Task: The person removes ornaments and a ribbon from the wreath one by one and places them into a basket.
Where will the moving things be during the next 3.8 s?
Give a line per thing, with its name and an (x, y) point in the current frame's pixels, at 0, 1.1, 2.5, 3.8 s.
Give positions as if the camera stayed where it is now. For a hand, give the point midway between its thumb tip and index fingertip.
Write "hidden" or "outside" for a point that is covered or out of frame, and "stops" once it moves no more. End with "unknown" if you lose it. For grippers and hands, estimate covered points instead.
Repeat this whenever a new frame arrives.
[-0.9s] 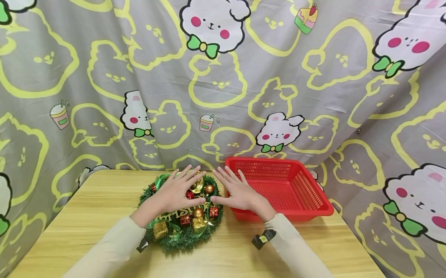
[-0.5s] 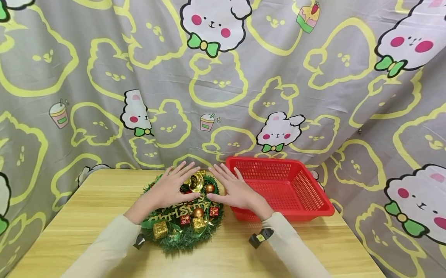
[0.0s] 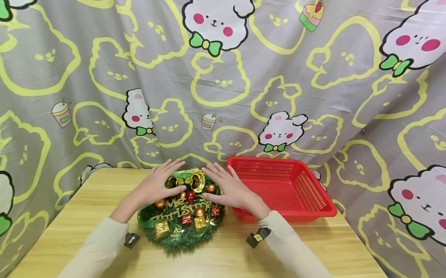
left hand: (184, 175) (157, 181) (153, 194) (154, 196)
right hand: (203, 182) (191, 201) (197, 214) (197, 216)

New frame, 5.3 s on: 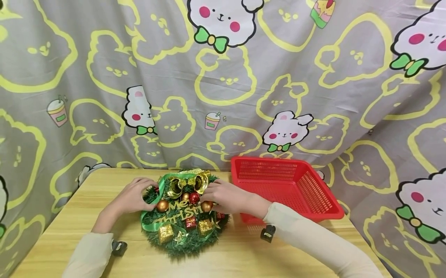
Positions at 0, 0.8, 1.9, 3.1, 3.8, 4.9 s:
shiny gold ball ornament: (206, 206) (224, 181) (251, 164) (244, 180) (242, 185) (242, 185)
right hand: (205, 208) (224, 184) (252, 166) (245, 181) stops

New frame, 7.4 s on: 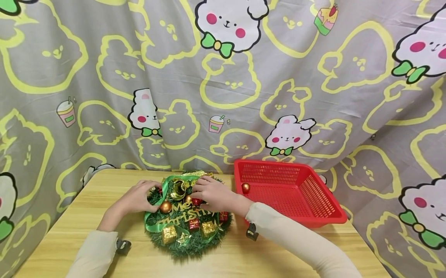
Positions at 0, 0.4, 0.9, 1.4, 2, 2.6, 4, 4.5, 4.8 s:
shiny red ball ornament: (197, 202) (196, 202) (196, 202) (196, 202) (197, 202) (200, 198) (222, 175) (243, 162) (253, 160)
right hand: (194, 204) (194, 204) (194, 203) (194, 202) (195, 201) (199, 199) (221, 176) (244, 164) (253, 163)

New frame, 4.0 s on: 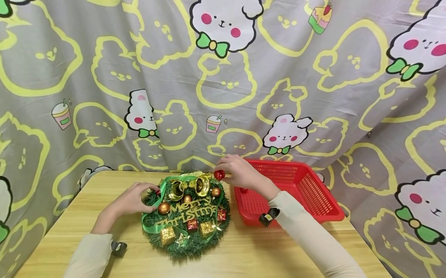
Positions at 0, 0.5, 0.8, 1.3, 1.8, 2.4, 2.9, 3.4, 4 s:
shiny red ball ornament: (220, 175) (241, 162) (251, 160) (260, 162) (261, 166) (257, 174) (253, 182) (253, 186) (253, 186)
right hand: (218, 176) (241, 163) (250, 162) (258, 165) (260, 173) (255, 180) (253, 184) stops

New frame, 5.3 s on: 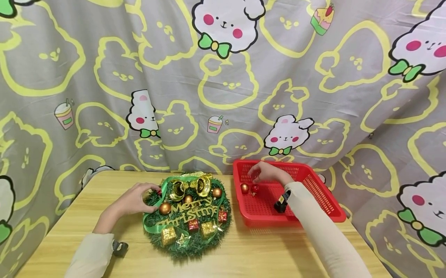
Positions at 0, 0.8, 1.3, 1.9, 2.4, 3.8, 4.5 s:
right hand: (252, 180) (218, 169) (184, 187) (167, 204) (163, 209) (161, 211) (169, 210)

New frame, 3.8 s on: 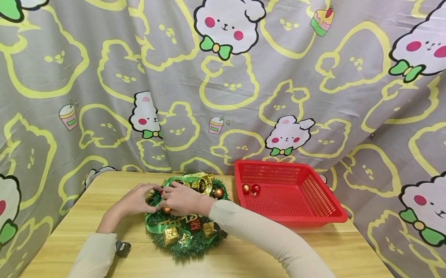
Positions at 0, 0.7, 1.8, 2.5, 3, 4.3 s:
matte orange-gold ball ornament: (167, 208) (173, 209) (202, 194) (231, 177) (247, 170) (264, 175)
right hand: (163, 211) (171, 210) (200, 196) (231, 180) (248, 172) (265, 177)

